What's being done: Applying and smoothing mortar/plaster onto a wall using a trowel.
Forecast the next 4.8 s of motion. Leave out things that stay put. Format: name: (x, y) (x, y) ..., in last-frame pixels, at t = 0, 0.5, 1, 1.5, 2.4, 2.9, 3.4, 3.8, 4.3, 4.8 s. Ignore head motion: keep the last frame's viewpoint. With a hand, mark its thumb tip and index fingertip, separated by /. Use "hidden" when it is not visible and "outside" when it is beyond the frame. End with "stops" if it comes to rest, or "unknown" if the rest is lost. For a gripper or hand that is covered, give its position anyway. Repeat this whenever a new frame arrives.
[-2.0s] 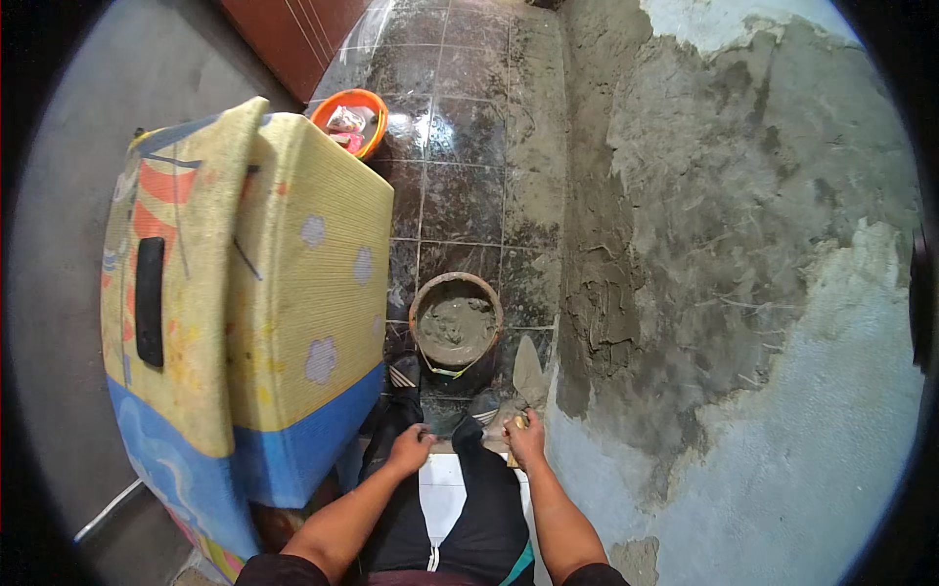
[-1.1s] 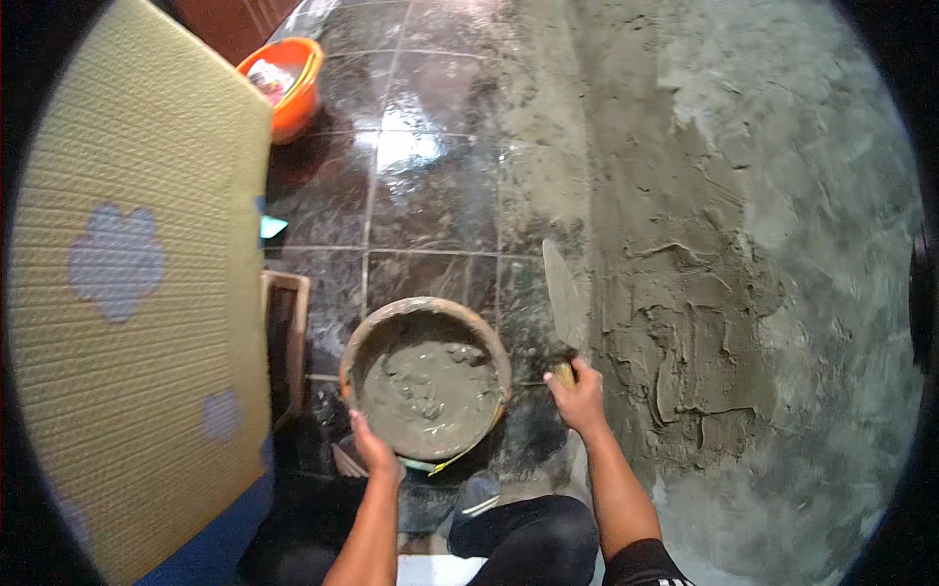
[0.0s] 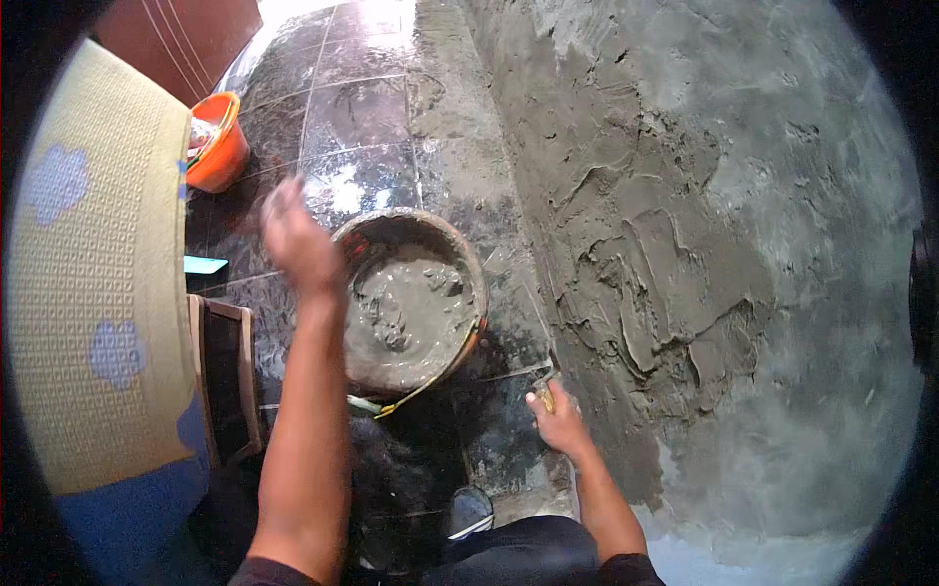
pointed steel trowel with wooden handle: (547, 356) (553, 346) (590, 349) (659, 372) (681, 383) (674, 437) (654, 515) (639, 395) (633, 491) (507, 382)
left hand: (283, 185)/(300, 172) (366, 193)/(363, 186) (285, 252)/(283, 258) (300, 250)/(297, 257) (300, 248)/(297, 254) (301, 244)/(298, 248) (290, 240)/(287, 242) (281, 241)/(278, 245) (291, 235)/(284, 238) (317, 250)/(314, 256)
right hand: (531, 397)/(544, 386) (538, 379)/(560, 367) (569, 383)/(577, 393) (630, 417)/(631, 429) (651, 434)/(648, 430) (643, 491)/(641, 492) (627, 563)/(623, 551) (622, 433)/(616, 434) (608, 532)/(605, 530) (536, 447)/(549, 417)

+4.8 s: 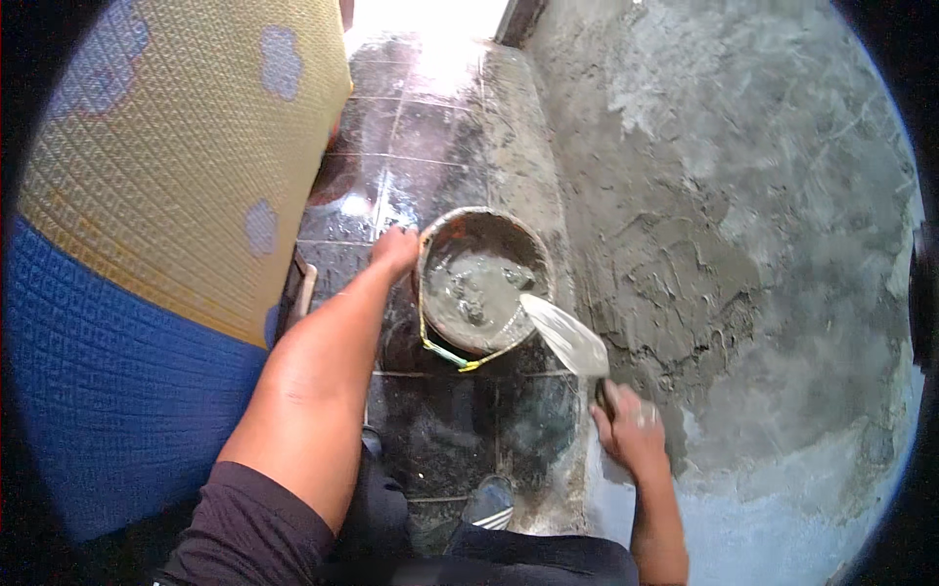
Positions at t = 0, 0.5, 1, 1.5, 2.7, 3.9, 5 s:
pointed steel trowel with wooden handle: (578, 352) (507, 293) (493, 299) (489, 289) (658, 409) (665, 410) (642, 423)
left hand: (415, 227)/(402, 234) (424, 214)/(417, 228) (411, 217)/(405, 229) (398, 221)/(392, 234) (350, 217)/(344, 227) (392, 186)/(376, 189) (389, 225)/(376, 225)
right hand: (597, 407)/(607, 384) (551, 316)/(543, 299) (535, 336)/(529, 315) (530, 335)/(523, 307) (631, 447)/(626, 446) (643, 444)/(636, 442) (620, 455)/(615, 460)

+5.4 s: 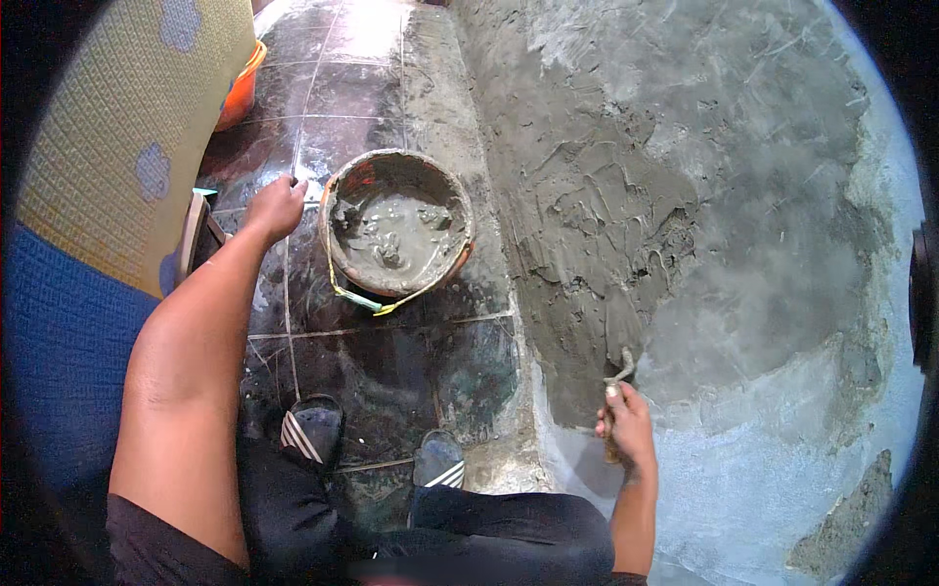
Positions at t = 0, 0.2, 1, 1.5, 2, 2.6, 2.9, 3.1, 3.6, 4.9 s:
pointed steel trowel with wooden handle: (621, 352) (668, 345) (683, 319) (577, 286) (438, 248) (418, 252) (416, 252) (428, 218) (421, 251) (563, 331)
left hand: (303, 183)/(292, 185) (303, 183)/(291, 187) (340, 173)/(327, 177) (325, 191)/(312, 189) (316, 197)/(309, 200) (307, 199)/(302, 200) (307, 200)/(301, 200) (308, 201)/(301, 199) (310, 198)/(304, 203) (294, 188)/(288, 187)
right hand: (609, 389)/(603, 394) (655, 393)/(645, 396) (694, 359)/(690, 377) (591, 314)/(608, 284) (490, 254)/(483, 244) (479, 251)/(461, 240) (478, 253)/(458, 240) (492, 233)/(473, 219) (483, 264)/(460, 247) (550, 368)/(549, 367)

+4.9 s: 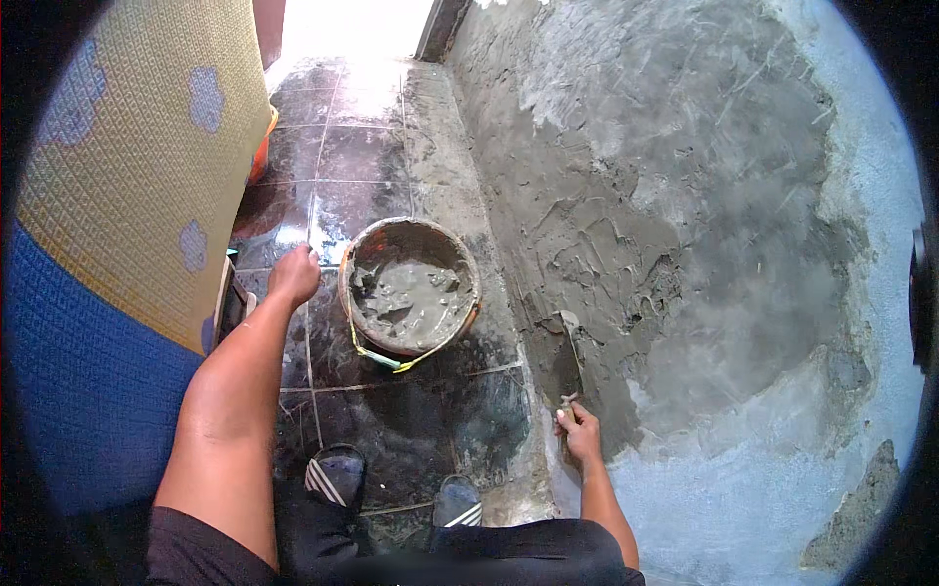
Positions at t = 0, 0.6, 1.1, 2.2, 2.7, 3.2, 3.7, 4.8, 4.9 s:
pointed steel trowel with wooden handle: (569, 377) (591, 380) (547, 366) (571, 355) (604, 347) (679, 331) (561, 361) (700, 293) (660, 308)
left hand: (314, 253)/(307, 251) (316, 250)/(310, 246) (315, 249)/(310, 245) (318, 246)/(311, 246) (323, 241)/(317, 239) (336, 233)/(329, 233) (323, 239)/(317, 237) (329, 234)/(323, 232) (331, 234)/(326, 233)
right hand: (559, 412)/(558, 410) (581, 423)/(576, 422) (540, 405)/(542, 402) (559, 388)/(554, 393) (600, 381)/(593, 384) (683, 371)/(677, 363) (556, 394)/(563, 391) (700, 341)/(693, 347) (661, 356)/(662, 354)

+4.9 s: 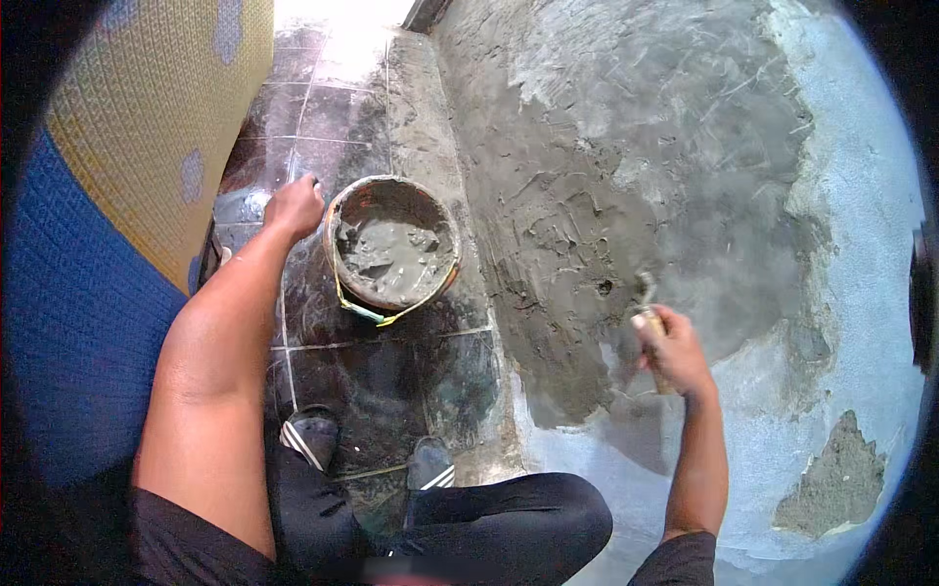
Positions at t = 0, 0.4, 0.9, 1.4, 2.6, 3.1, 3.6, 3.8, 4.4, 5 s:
pointed steel trowel with wooden handle: (637, 275) (603, 299) (616, 356) (582, 366) (555, 320) (602, 282) (630, 284) (595, 323) (644, 192) (408, 244)
left hand: (318, 187)/(311, 186) (315, 186)/(307, 185) (318, 187)/(311, 183) (303, 189)/(299, 184) (315, 189)/(307, 189) (317, 190)/(309, 191) (315, 188)/(307, 189) (320, 186)/(312, 188) (317, 205)/(307, 200) (303, 223)/(297, 220)
right hand: (638, 318)/(636, 318) (596, 341)/(598, 340) (607, 399)/(611, 397) (580, 427)/(588, 401) (553, 369)/(564, 349) (606, 331)/(613, 315) (632, 349)/(641, 327) (608, 376)/(617, 352) (631, 280)/(651, 249) (463, 261)/(451, 250)

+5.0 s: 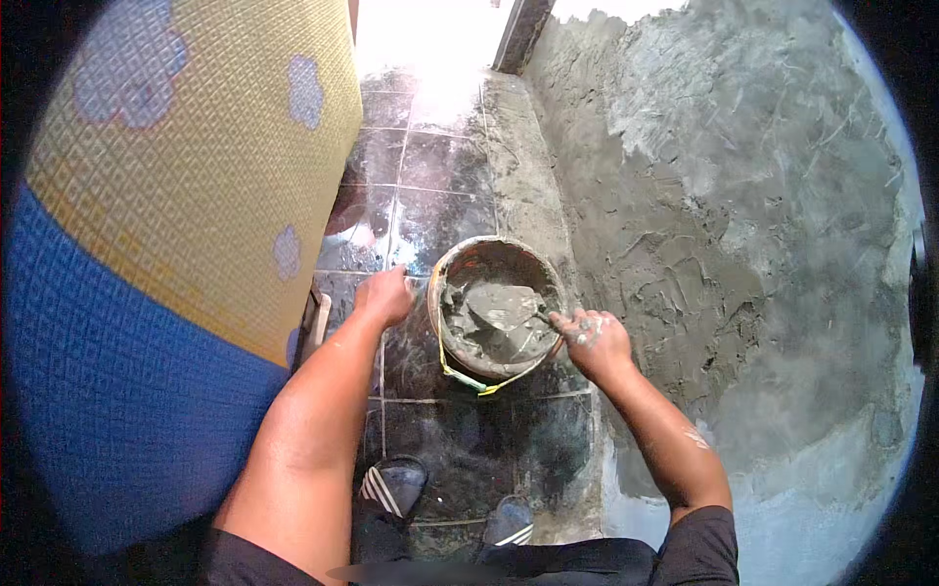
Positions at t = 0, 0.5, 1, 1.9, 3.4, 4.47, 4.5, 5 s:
pointed steel trowel with wooden handle: (515, 309) (500, 306) (507, 303) (677, 397) (725, 407) (724, 361) (725, 360) (790, 326)
left hand: (407, 281)/(401, 275) (394, 283)/(387, 277) (396, 280)/(388, 277) (403, 266)/(398, 259) (424, 260)/(418, 254) (432, 256)/(425, 250) stops
right hand: (570, 329)/(558, 317) (553, 345)/(535, 326) (532, 361)/(533, 330) (641, 445)/(666, 429) (711, 474)/(735, 445) (733, 407)/(740, 385) (737, 406)/(744, 384) (808, 385)/(815, 358)

